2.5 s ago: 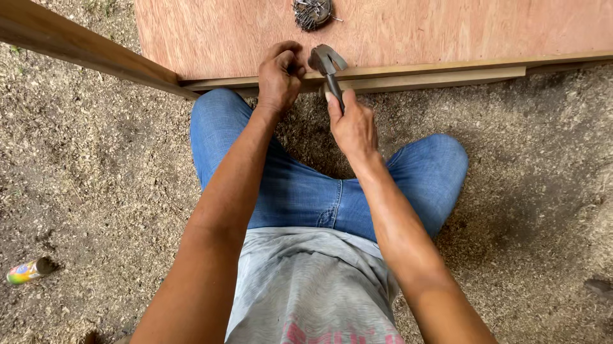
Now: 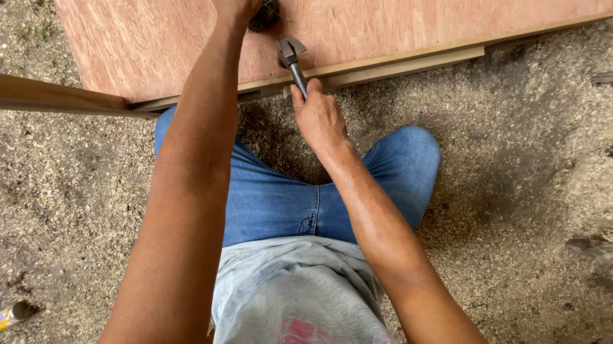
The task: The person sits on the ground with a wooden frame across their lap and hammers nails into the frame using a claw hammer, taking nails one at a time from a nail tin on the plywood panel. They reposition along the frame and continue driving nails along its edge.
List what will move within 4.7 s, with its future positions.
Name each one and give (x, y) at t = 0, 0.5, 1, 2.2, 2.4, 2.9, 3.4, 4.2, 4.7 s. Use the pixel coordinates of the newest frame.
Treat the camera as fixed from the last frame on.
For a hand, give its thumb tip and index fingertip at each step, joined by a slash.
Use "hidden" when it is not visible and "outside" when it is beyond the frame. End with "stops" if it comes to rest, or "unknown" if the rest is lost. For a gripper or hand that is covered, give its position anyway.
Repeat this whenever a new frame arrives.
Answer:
claw hammer: (295, 69) (308, 59) (300, 49) (249, 61) (260, 68) (261, 79) (256, 78) (254, 73) (247, 76)
right hand: (298, 89)/(308, 97) (306, 76)/(321, 83) (299, 68)/(313, 77) (257, 88)/(276, 89) (265, 91)/(283, 94) (270, 102)/(283, 104) (262, 97)/(280, 101) (256, 99)/(265, 80) (251, 93)/(268, 96)

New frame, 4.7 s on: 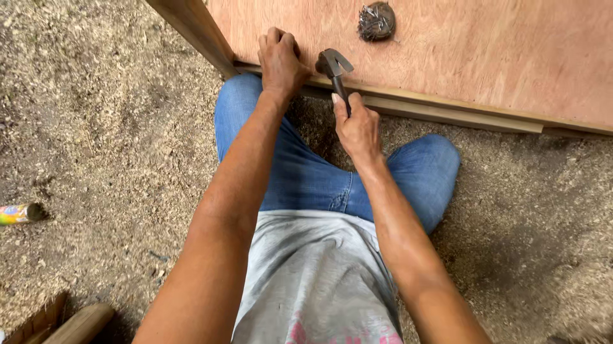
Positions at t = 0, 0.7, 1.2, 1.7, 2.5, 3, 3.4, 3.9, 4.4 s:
claw hammer: (337, 80) (380, 80) (369, 79) (365, 78) (363, 77) (362, 77) (363, 76) (369, 72) (336, 62)
left hand: (299, 62)/(295, 56) (324, 44)/(320, 40) (369, 11)/(364, 10) outside/(349, 4) outside/(380, 0) unknown
right hand: (335, 95)/(346, 103) (373, 94)/(382, 106) (363, 96)/(372, 109) (359, 93)/(370, 103) (357, 94)/(364, 106) (357, 94)/(365, 106) (357, 93)/(367, 104) (363, 88)/(374, 98) (339, 83)/(345, 90)

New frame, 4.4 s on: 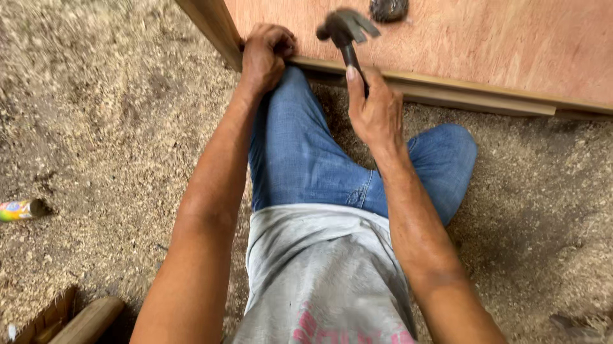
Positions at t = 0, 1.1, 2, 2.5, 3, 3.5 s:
claw hammer: (348, 50) (320, 55) (326, 51) (315, 56) (311, 50) (272, 42)
left hand: (287, 44)/(291, 48) (289, 47)/(292, 46) (277, 37)/(278, 30) (275, 38)/(279, 23) (270, 47)/(271, 36) (242, 52)/(207, 14)
right hand: (351, 71)/(357, 79) (324, 78)/(339, 90) (324, 77)/(335, 82) (316, 76)/(330, 77) (313, 69)/(329, 77) (277, 62)/(291, 62)

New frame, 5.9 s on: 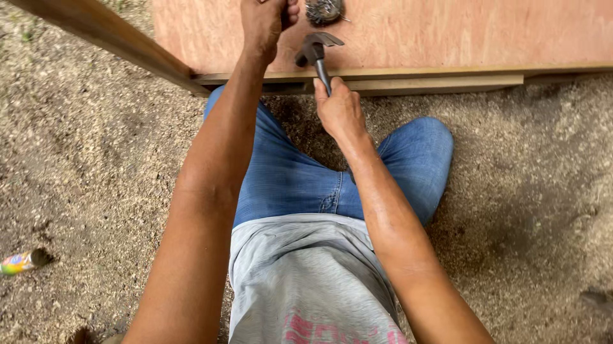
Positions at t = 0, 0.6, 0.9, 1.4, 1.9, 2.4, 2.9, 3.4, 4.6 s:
claw hammer: (319, 63) (320, 59) (333, 64) (353, 68) (351, 65) (352, 65) (353, 64) (350, 60) (238, 62)
left hand: outside (234, 31)/(239, 30) (297, 19)/(296, 14) outside outside outside (288, 1)/(288, 0) (215, 56)/(212, 50) (209, 61)/(205, 65)
right hand: (317, 78)/(329, 90) (318, 76)/(333, 84) (331, 77)/(340, 89) (348, 81)/(356, 95) (348, 80)/(355, 96) (348, 79)/(356, 93) (349, 77)/(357, 90) (344, 77)/(356, 89) (251, 81)/(265, 90)

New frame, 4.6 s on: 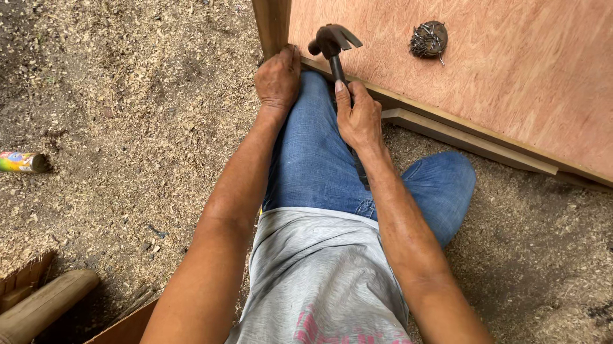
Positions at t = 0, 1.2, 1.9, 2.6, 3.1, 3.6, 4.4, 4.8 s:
claw hammer: (334, 61) (332, 50) (339, 57) (325, 55) (331, 52) (308, 49) (370, 78) (439, 115)
left hand: (299, 46)/(292, 48) (298, 45)/(292, 46) (259, 16)/(263, 25) (262, 14)/(266, 28) (263, 19)/(266, 30) (262, 21)/(267, 31) (258, 31)/(267, 50) (376, 49)/(372, 44)
right hand: (339, 83)/(344, 95) (333, 75)/(337, 84) (334, 84)/(338, 83) (327, 79)/(333, 80) (326, 81)/(332, 75) (309, 69)/(319, 73) (369, 97)/(376, 103) (432, 130)/(437, 141)

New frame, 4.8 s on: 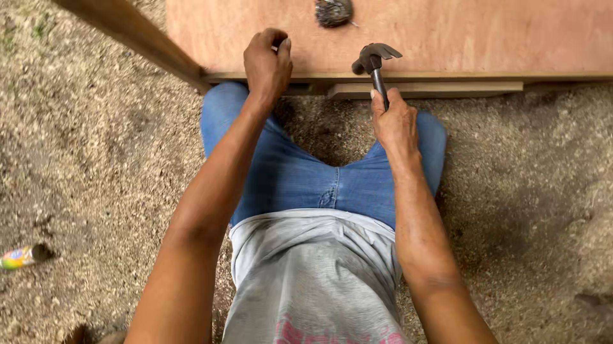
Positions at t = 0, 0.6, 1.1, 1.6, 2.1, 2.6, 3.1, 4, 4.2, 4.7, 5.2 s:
claw hammer: (375, 75) (373, 75) (395, 71) (404, 68) (436, 98) (515, 211) outside hidden hidden hidden hidden
round tin of nails: (333, 11) (333, 11) (333, 11) (350, 31) (381, 65) (493, 209) (575, 261) hidden hidden hidden hidden
left hand: (287, 36)/(282, 33) outside (331, 3)/outside (358, 47)/(355, 4) (398, 42)/(387, 55) (497, 188)/(494, 208) (581, 224)/(578, 247) unknown
right hand: (375, 91)/(385, 100) (369, 90)/(374, 97) (390, 81)/(392, 92) (396, 71)/(398, 82) (423, 86)/(418, 107) (487, 211)/(483, 217) (593, 286)/(595, 268) unknown

